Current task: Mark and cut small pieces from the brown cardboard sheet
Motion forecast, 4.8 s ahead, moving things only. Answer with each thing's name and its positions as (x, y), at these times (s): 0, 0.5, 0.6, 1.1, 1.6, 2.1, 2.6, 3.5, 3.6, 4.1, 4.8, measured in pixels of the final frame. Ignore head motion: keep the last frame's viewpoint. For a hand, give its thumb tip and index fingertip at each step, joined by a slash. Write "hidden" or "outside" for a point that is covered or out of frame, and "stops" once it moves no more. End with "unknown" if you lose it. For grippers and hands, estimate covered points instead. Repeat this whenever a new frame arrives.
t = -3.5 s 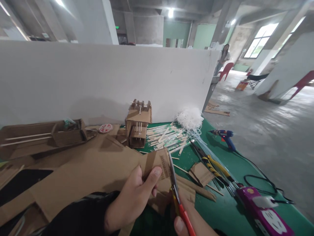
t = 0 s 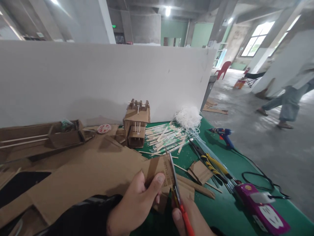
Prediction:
scissors with red and yellow handles: (177, 195) (177, 194) (177, 193) (177, 194) (177, 194) (177, 193) (178, 193) (184, 188) (188, 184) (179, 184) (177, 184)
small cardboard piece with tape stripe: (158, 170) (158, 171) (158, 171) (158, 171) (159, 172) (159, 172) (160, 173) (147, 167) (147, 166) (148, 163) (150, 164)
left hand: (162, 173)/(156, 191) (163, 175)/(158, 193) (164, 175)/(158, 192) (163, 175)/(158, 193) (164, 178)/(159, 195) (163, 178)/(160, 195) (165, 179)/(160, 197) (151, 165)/(144, 151) (150, 164)/(143, 149) (136, 150)/(147, 150) (135, 151)/(150, 152)
right hand: (171, 210)/(167, 204) (173, 209)/(168, 203) (173, 209)/(167, 204) (170, 209)/(169, 205) (172, 208)/(168, 203) (171, 206)/(169, 205) (176, 208)/(168, 201) (176, 192)/(176, 200) (179, 187)/(185, 196) (188, 197)/(186, 191) (172, 148)/(173, 146)

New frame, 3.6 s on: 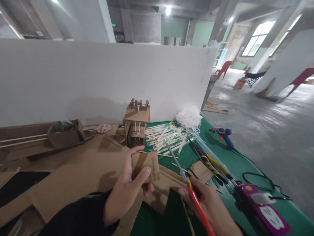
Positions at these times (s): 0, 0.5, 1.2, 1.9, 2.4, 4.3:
scissors with red and yellow handles: (188, 184) (178, 184) stops
small cardboard piece with tape stripe: (146, 166) (145, 163) (146, 164) (148, 166) (152, 182) (150, 196)
left hand: (150, 164)/(143, 149) (135, 150)/(147, 150) (134, 151)/(149, 152) (141, 154)/(150, 155) (155, 171)/(158, 166) (123, 161)/(116, 153)
right hand: (178, 187)/(185, 196) (188, 197)/(186, 191) (171, 147)/(173, 146) (171, 146)/(172, 145) (174, 149)/(171, 151) (220, 181)/(196, 160)

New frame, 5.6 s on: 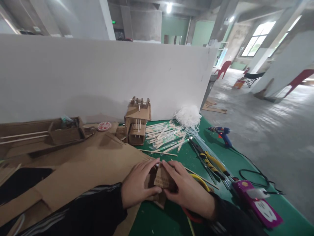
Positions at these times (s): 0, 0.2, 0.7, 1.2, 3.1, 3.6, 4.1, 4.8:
scissors with red and yellow handles: (192, 187) (192, 187) (192, 187) (175, 177) (186, 187) (219, 172) (229, 165) (228, 170)
stack of small cardboard pieces: (161, 178) (161, 176) (156, 161) (147, 155) (132, 175) (138, 204) outside hidden
large brown cardboard sheet: (95, 168) (95, 168) (95, 168) (95, 168) (111, 195) (114, 114) (172, 86) (138, 100)
left hand: (162, 192)/(160, 162) (162, 188)/(159, 162) (154, 170)/(148, 149) (147, 162)/(143, 146) (132, 190)/(137, 164) unknown
right hand: (168, 188)/(161, 162) (168, 187)/(164, 159) (174, 171)/(174, 154) (174, 181)/(167, 169) (177, 199)/(184, 195) (198, 159)/(206, 162) (216, 148)/(217, 150) (212, 159)/(211, 157)

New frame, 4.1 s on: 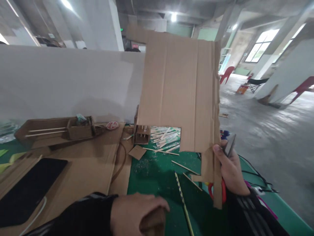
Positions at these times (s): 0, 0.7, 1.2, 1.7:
scissors with red and yellow handles: (226, 161) (224, 164) (215, 174) (190, 167)
stack of small cardboard pieces: (153, 222) hidden hidden (93, 142)
large brown cardboard sheet: (178, 92) (150, 102) (110, 160) (118, 176)
left hand: outside/(168, 210) (145, 157)/(145, 150) unknown
right hand: (214, 146)/(216, 148) (211, 155)/(210, 154) (199, 175)/(206, 178) (177, 171)/(186, 174)

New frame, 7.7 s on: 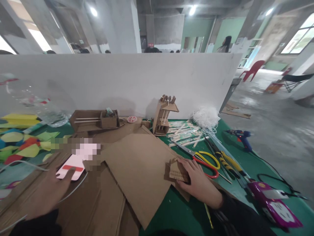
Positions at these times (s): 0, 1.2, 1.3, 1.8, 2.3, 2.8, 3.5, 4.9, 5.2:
stack of small cardboard pieces: (178, 170) (180, 166) (180, 166) (183, 168) (184, 171) (181, 174) (182, 177) (180, 172) (180, 170)
left hand: (76, 169)/(66, 165) (176, 153)/(183, 149) (177, 154)/(182, 149) (189, 172)/(185, 150) (194, 175)/(183, 152) (192, 173)/(181, 153) (194, 179)/(180, 152) (188, 172)/(182, 152) (181, 162)/(185, 156)
right hand: (180, 180)/(177, 161) (178, 180)/(183, 156) (177, 179)/(183, 155) (178, 182)/(182, 157) (177, 187)/(181, 158) (175, 190)/(178, 159) (175, 196)/(178, 162) (177, 195)/(181, 157) (178, 187)/(184, 154)

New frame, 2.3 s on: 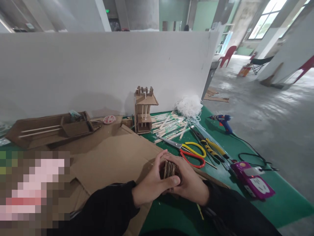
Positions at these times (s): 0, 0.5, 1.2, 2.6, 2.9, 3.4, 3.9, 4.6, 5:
stack of small cardboard pieces: (169, 172) (167, 176) (168, 180) (166, 174) (165, 171) (164, 172) (163, 172) (165, 178) (165, 179)
left hand: (179, 178)/(168, 149) (178, 174)/(166, 150) (180, 182)/(165, 150) (173, 175)/(167, 150) (165, 163)/(171, 153) (163, 160)/(173, 161) (166, 162)/(172, 158) (175, 181)/(173, 157) (175, 181)/(174, 157)
right hand: (165, 190)/(165, 158) (162, 195)/(162, 160) (163, 202)/(163, 164) (165, 201)/(165, 157) (165, 192)/(167, 154) (170, 191)/(163, 159) (167, 189)/(163, 156) (168, 193)/(162, 162) (169, 192)/(161, 164)

